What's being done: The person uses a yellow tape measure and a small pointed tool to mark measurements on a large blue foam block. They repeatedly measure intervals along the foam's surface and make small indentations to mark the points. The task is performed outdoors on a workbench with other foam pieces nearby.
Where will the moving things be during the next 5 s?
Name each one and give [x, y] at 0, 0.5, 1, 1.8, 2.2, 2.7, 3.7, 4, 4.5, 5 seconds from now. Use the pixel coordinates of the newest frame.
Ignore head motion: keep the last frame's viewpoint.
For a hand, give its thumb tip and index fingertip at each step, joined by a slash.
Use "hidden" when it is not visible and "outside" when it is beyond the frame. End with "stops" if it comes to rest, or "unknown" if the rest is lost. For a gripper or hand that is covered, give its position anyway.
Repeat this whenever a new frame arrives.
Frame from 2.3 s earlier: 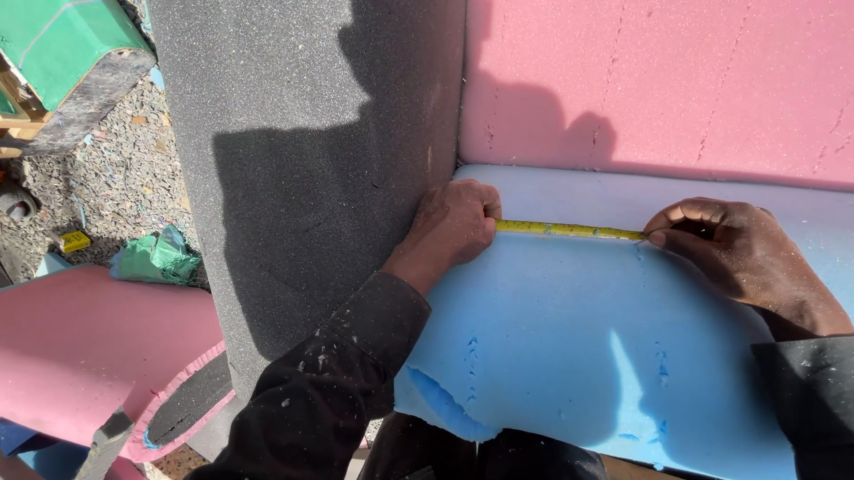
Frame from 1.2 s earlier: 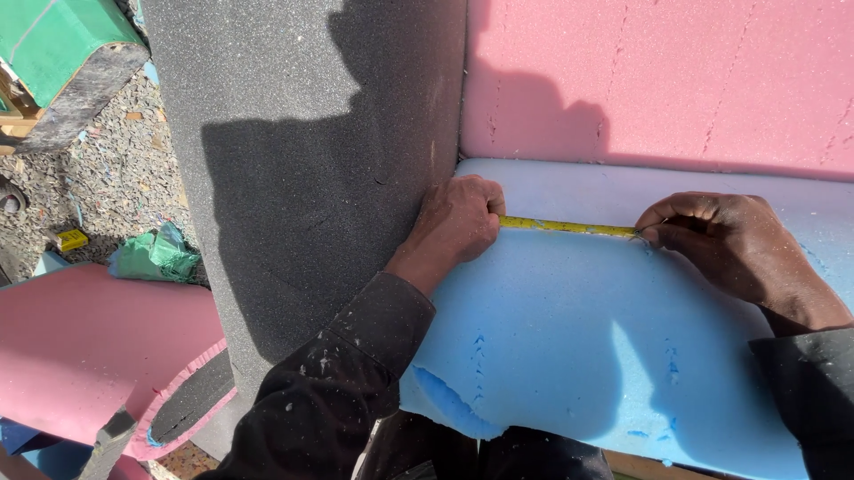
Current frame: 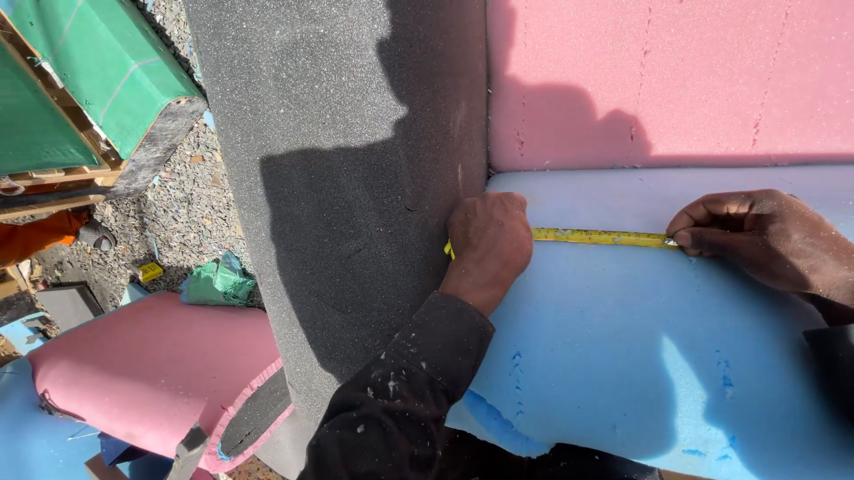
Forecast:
yellow tape measure: [560, 236] [550, 235] [534, 242] [587, 201] [557, 158] [573, 176] [568, 162] [564, 169] [561, 179] [558, 176]
small metal nail: hidden hidden hidden [530, 255] [523, 246] [705, 227] [652, 167] [651, 171] hidden hidden
left hand: [511, 229]/[519, 227] [500, 209]/[505, 208] [520, 196]/[523, 194] [538, 185]/[537, 184] [533, 174]/[527, 176] [527, 184]/[550, 180] [530, 147]/[525, 141] [531, 150]/[528, 147] [525, 168]/[526, 168] [525, 160]/[530, 165]
right hand: [680, 236]/[671, 245] [681, 232]/[676, 239] [546, 228]/[533, 232] [539, 248]/[537, 251] [535, 238]/[529, 248] [724, 226]/[721, 232] [649, 154]/[649, 158] [652, 159]/[649, 162] [644, 162]/[645, 174] [641, 156]/[640, 168]

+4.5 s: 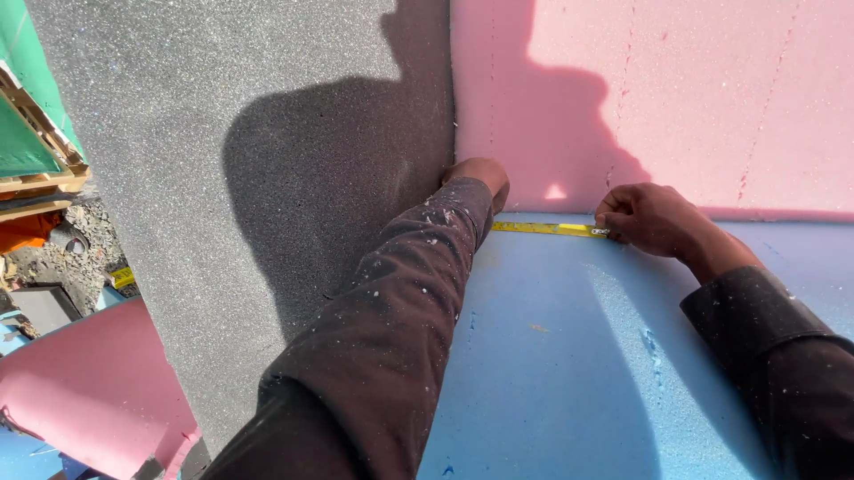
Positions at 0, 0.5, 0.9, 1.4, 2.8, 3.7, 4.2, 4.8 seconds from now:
yellow tape measure: [520, 227] [518, 222] [505, 220] [524, 221] [592, 221] [563, 102] [546, 123] [553, 199]
small metal nail: hidden hidden hidden [637, 179] hidden [482, 231] [474, 241] [810, 394]
left hand: [484, 211]/[488, 207] [486, 199]/[492, 204] [498, 204]/[497, 197] [493, 194]/[499, 197] [494, 179]/[503, 186] [518, 88]/[519, 76] [499, 115]/[510, 112] [516, 194]/[534, 204]
right hand: [605, 218]/[606, 230] [602, 213]/[602, 224] [519, 220]/[520, 224] [652, 173]/[633, 165] [501, 212]/[505, 215] [490, 218]/[491, 234] [484, 228]/[482, 238] [839, 414]/[844, 412]

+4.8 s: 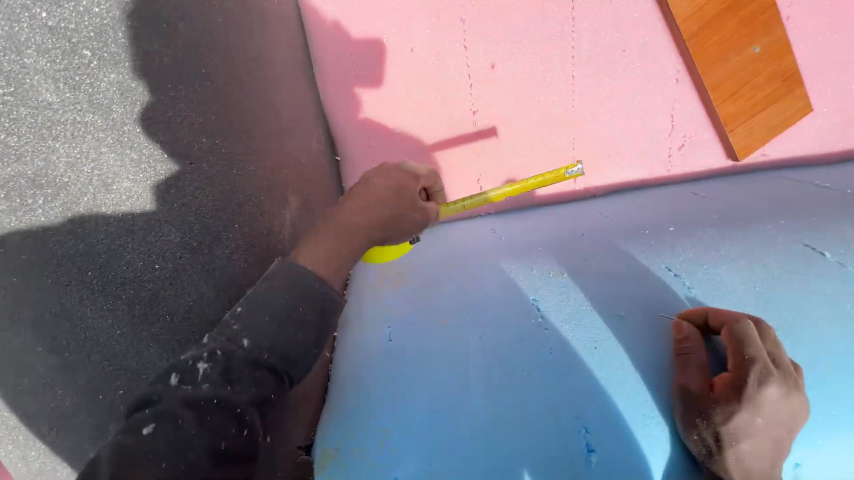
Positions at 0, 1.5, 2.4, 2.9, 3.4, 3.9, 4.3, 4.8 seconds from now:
yellow tape measure: [451, 209] [603, 219] [585, 205] [569, 191] stops
small metal nail: [667, 317] [689, 322] [597, 187] [587, 188] [598, 207] [604, 205] [599, 203] [611, 207]
left hand: [419, 211]/[436, 216] [575, 244]/[568, 242] [582, 210]/[575, 212] [566, 194]/[561, 195] stops
right hand: [687, 325]/[690, 323] [705, 328]/[697, 328] [603, 188]/[598, 190] [597, 186]/[590, 189] [606, 203]/[599, 206] [610, 201]/[606, 205] [608, 203]/[601, 204] [620, 198]/[617, 205]

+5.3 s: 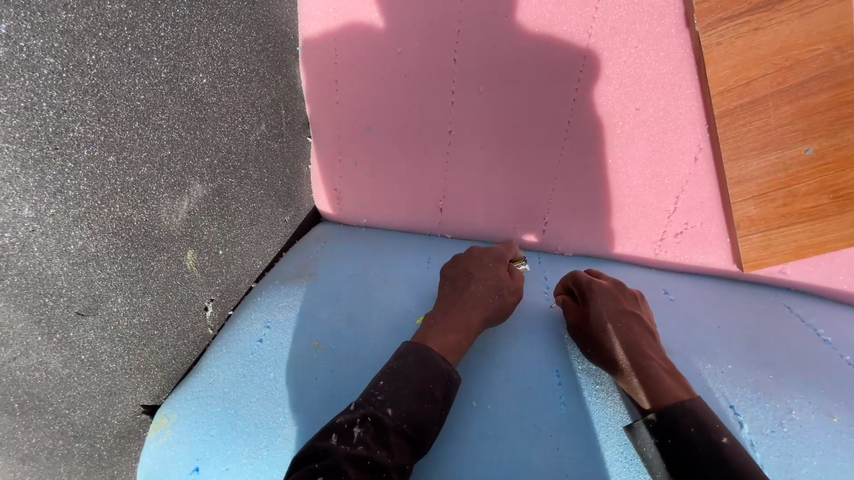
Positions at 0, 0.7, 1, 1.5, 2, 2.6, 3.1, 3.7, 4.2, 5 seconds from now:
yellow tape measure: [518, 263] [531, 289] [528, 286] [531, 288] [528, 282] [510, 424] outside outside outside outside
small metal nail: [552, 296] [549, 292] [554, 315] [556, 341] [557, 370] [560, 397] [569, 447] [575, 474] outside outside
left hand: [511, 270]/[516, 262] [517, 289]/[528, 291] [521, 286]/[528, 286] [522, 287]/[528, 284] [520, 284]/[525, 283] [496, 429]/[508, 406] outside outside outside outside
right hand: [563, 298]/[562, 303] [558, 286]/[555, 291] [565, 308]/[560, 311] [567, 336]/[561, 336] [569, 364]/[563, 363] [573, 388]/[568, 389] [587, 447]/[579, 445] [593, 478]/[586, 474] outside outside

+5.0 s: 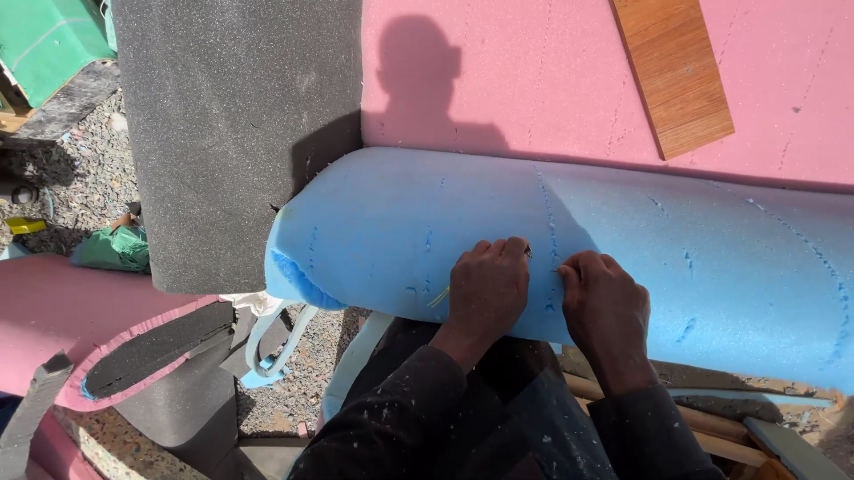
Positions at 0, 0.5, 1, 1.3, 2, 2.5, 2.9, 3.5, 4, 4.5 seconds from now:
yellow tape measure: [526, 251] [529, 259] [523, 255] [518, 269] [511, 288] [514, 285] [517, 290] [521, 289] [520, 278] [587, 272]
small metal nail: [556, 269] [540, 278] [564, 261] [552, 325] [550, 346] [548, 334] [544, 343] [601, 354] [667, 366] [728, 300]
left hand: [523, 256]/[523, 249] [525, 265]/[523, 265] [513, 264]/[518, 256] [507, 281]/[514, 270] [507, 292]/[507, 294] [506, 295]/[511, 294] [510, 296]/[514, 295] [518, 295]/[513, 292] [517, 284]/[514, 285] [583, 278]/[576, 281]
right hand: [563, 267]/[567, 275] [548, 273]/[550, 274] [577, 261]/[573, 264] [558, 322]/[558, 326] [555, 343]/[560, 348] [552, 338]/[560, 349] [545, 353]/[550, 360] [543, 364]/[546, 375] [675, 367]/[672, 355] [739, 309]/[731, 297]

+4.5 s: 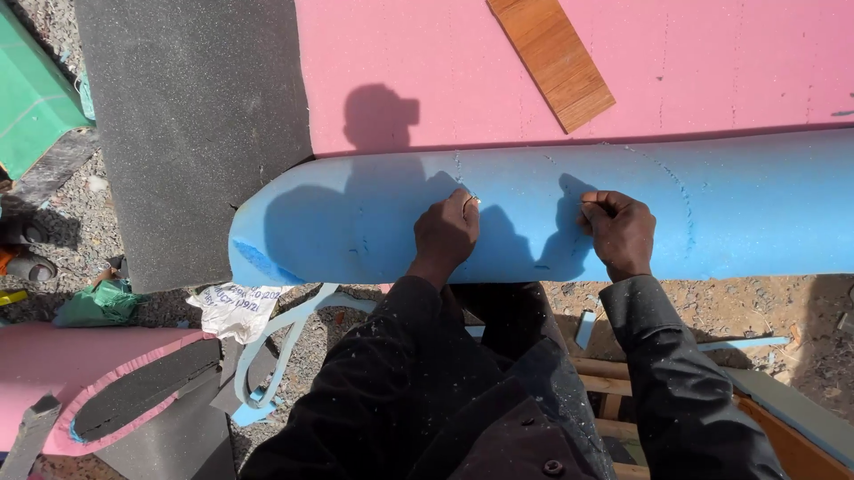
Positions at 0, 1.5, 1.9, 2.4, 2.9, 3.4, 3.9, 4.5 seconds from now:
yellow tape measure: [474, 201] [529, 205] stops
small metal nail: [580, 203] [573, 183] [584, 219] [586, 246] [580, 270] hidden hidden hidden
left hand: [470, 205]/[469, 212] [531, 210]/[523, 214] [528, 211]/[519, 207] [528, 210]/[521, 208] [527, 213]/[519, 207] [524, 215]/[519, 205] [522, 216]/[518, 208] [527, 214]/[520, 212]
right hand: [589, 207]/[582, 201] [587, 186]/[580, 186] [595, 222]/[594, 223] [595, 248]/[595, 253] [584, 274]/[587, 282] [575, 283]/[577, 290] [577, 283]/[576, 292] [574, 274]/[573, 279]

